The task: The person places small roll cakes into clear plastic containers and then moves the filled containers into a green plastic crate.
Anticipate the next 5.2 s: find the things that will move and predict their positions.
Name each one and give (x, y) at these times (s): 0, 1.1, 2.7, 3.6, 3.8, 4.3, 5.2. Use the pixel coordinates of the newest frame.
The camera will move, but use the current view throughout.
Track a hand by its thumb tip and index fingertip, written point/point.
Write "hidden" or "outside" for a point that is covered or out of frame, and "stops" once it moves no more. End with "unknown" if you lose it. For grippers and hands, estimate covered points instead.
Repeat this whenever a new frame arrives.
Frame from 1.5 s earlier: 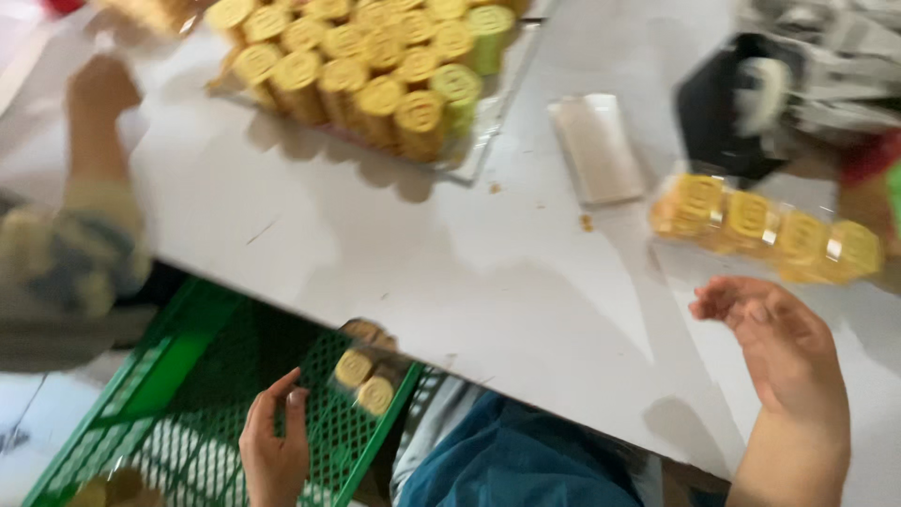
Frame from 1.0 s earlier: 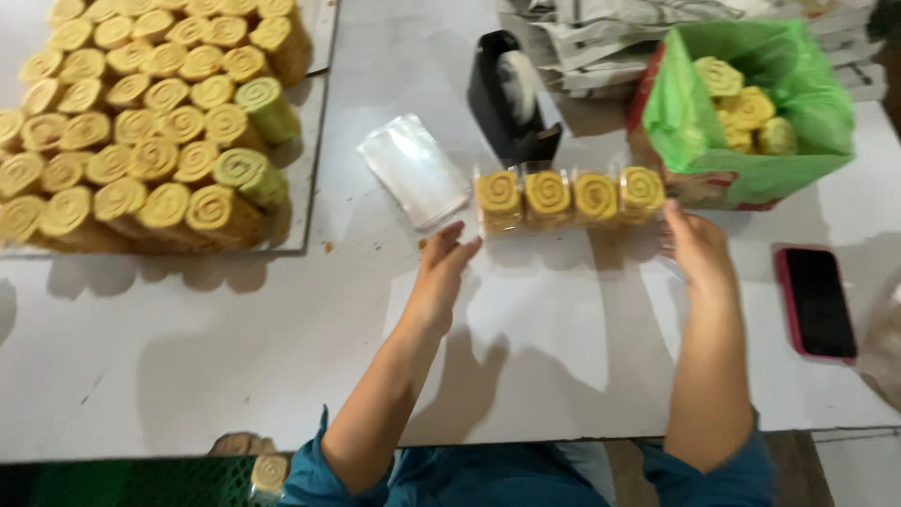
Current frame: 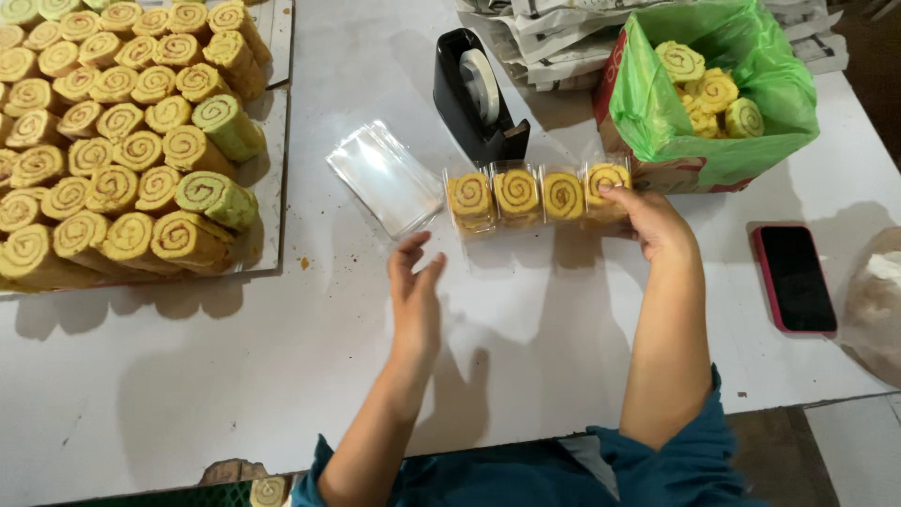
clear pack of roll cake slices: (607, 192) (286, 433) (241, 444) hidden hidden hidden hidden
clear pack of roll cake slices: (562, 196) (562, 196) (562, 196) (562, 196) (562, 196) (569, 189) (396, 383)
left hand: (441, 258)/(428, 236) (304, 457)/(295, 414) (232, 433)/(240, 420) outside (295, 448)/(280, 420) (577, 281)/(559, 249) outside
right hand: (596, 181)/(616, 193) (331, 427)/(312, 385) (387, 343)/(371, 330) (663, 188)/(645, 185) (616, 167)/(619, 178) (557, 181)/(568, 190) unknown

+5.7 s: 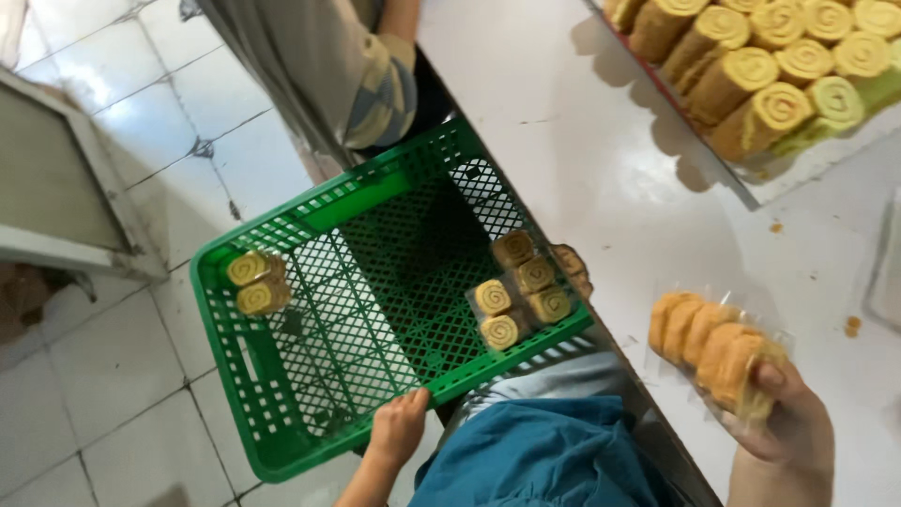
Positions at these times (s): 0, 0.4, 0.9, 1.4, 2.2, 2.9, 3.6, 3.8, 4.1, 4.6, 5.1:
clear pack of roll cake slices: (715, 352) (598, 318) (468, 349) (474, 335) (449, 273) (491, 260) stops
green plastic crate: (387, 296) (376, 312) (386, 298) (394, 290) (397, 287) (397, 289) (394, 286) (396, 290) stops
left hand: (417, 407)/(421, 407) (422, 424)/(428, 419) (446, 411)/(447, 403) (465, 361)/(440, 319) (455, 275)/(446, 256) (498, 259)/(495, 237) (499, 260)/(496, 233) (496, 262)/(494, 230) (495, 261)/(498, 239) (500, 261)/(496, 240) (497, 253)/(491, 238)
right hand: (766, 363)/(728, 403) (618, 321)/(595, 354) (474, 356)/(453, 334) (471, 340)/(464, 311) (482, 367)/(488, 357) (481, 369)/(494, 364) stops

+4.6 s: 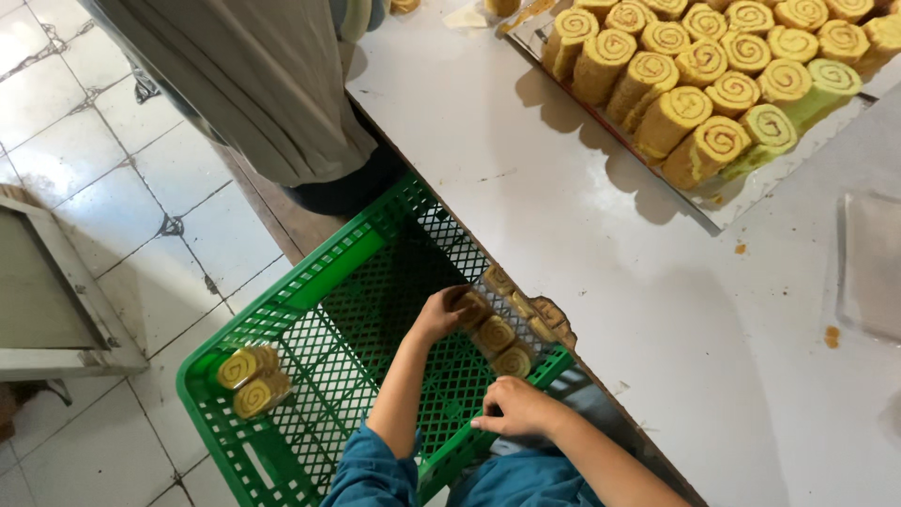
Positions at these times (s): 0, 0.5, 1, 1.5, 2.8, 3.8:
clear pack of roll cake slices: hidden hidden hidden outside outside (715, 444)
left hand: (478, 310)/(472, 287) (475, 301)/(467, 285) (431, 318)/(430, 303) (468, 315)/(469, 294) outside (643, 441)/(640, 364)
right hand: (470, 424)/(493, 428) (471, 422)/(489, 424) (497, 424)/(490, 409) outside outside (725, 493)/(715, 432)

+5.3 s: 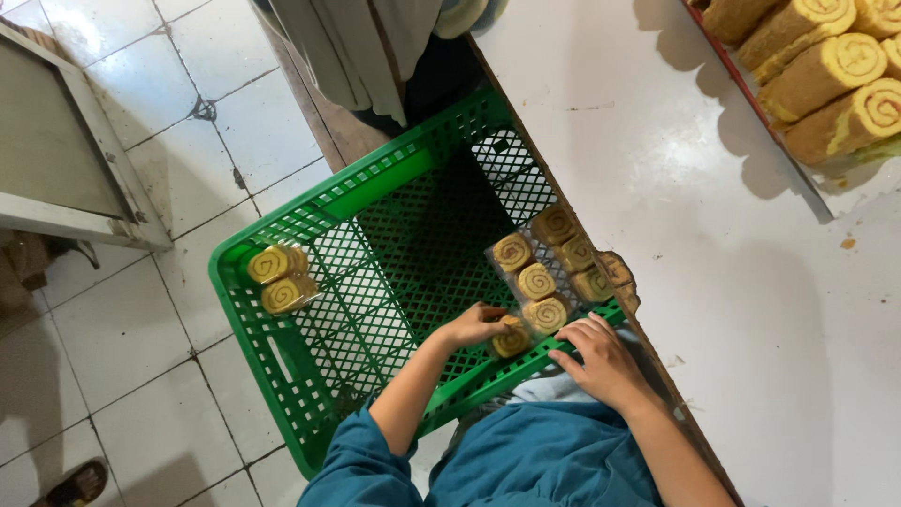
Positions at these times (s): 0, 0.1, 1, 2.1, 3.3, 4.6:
clear pack of roll cake slices: outside outside outside outside outside (476, 292)
left hand: (515, 330)/(508, 319) (513, 332)/(510, 312) (498, 317)/(480, 300) (740, 374)/(744, 337) outside (490, 298)/(467, 271)
right hand: (550, 356)/(556, 342) (550, 355)/(556, 342) (564, 364)/(566, 344) outside outside (547, 375)/(557, 342)

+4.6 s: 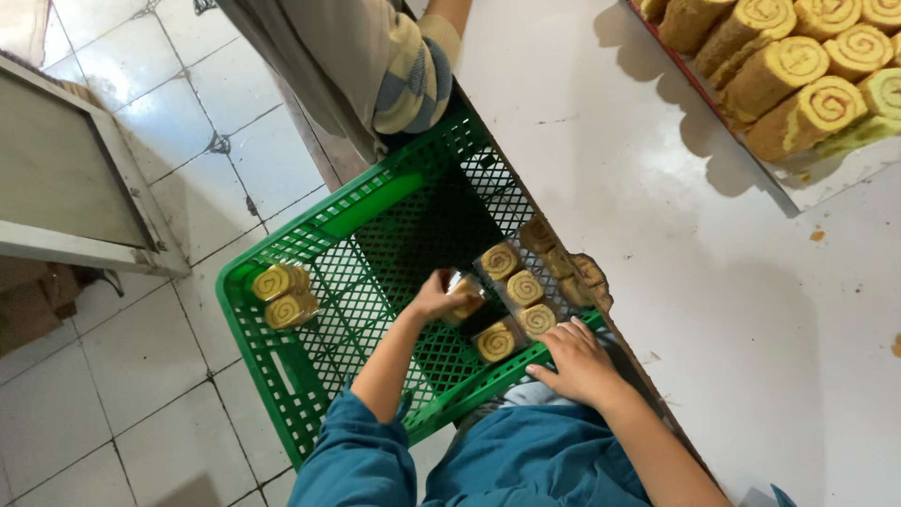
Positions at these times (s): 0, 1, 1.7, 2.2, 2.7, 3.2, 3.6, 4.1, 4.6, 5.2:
clear pack of roll cake slices: (462, 296) (480, 307) (482, 313) (482, 313) (482, 313) (482, 313) (482, 313) (482, 313) hidden hidden
left hand: (475, 301)/(454, 278) (490, 311)/(475, 281) (451, 284)/(446, 281) (464, 292)/(454, 305) (415, 294)/(400, 298) outside outside outside (653, 251)/(654, 236) (647, 234)/(652, 221)
right hand: (530, 373)/(539, 341) (532, 376)/(536, 343) (531, 374)/(538, 342) (527, 369)/(536, 339) (647, 398)/(601, 349) outside/(888, 359) outside outside (891, 187)/outside (832, 162)/outside

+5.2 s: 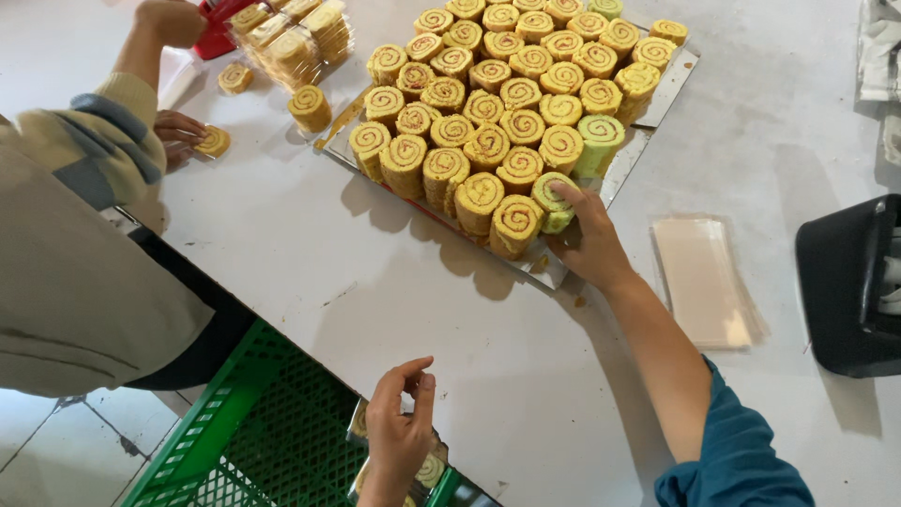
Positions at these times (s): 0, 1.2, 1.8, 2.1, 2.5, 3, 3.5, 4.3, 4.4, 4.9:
green roll cake stack: (555, 199) (547, 199) hidden hidden hidden hidden (556, 198) (569, 197) (586, 189) (588, 184)
left hand: (427, 379)/(430, 362) (455, 292)/(445, 268) (488, 274)/(488, 262) (494, 265)/(493, 257) (493, 256)/(500, 247) (487, 257)/(492, 245) (473, 265)/(472, 248) (459, 276)/(465, 262) stops
right hand: (547, 240)/(554, 188) (520, 251)/(539, 187) (509, 254)/(531, 195) (498, 253)/(529, 197) (497, 257)/(530, 204) (492, 254)/(523, 198) (549, 243)/(563, 182) (557, 231)/(572, 179) (567, 222)/(588, 172) (515, 262)/(546, 206)

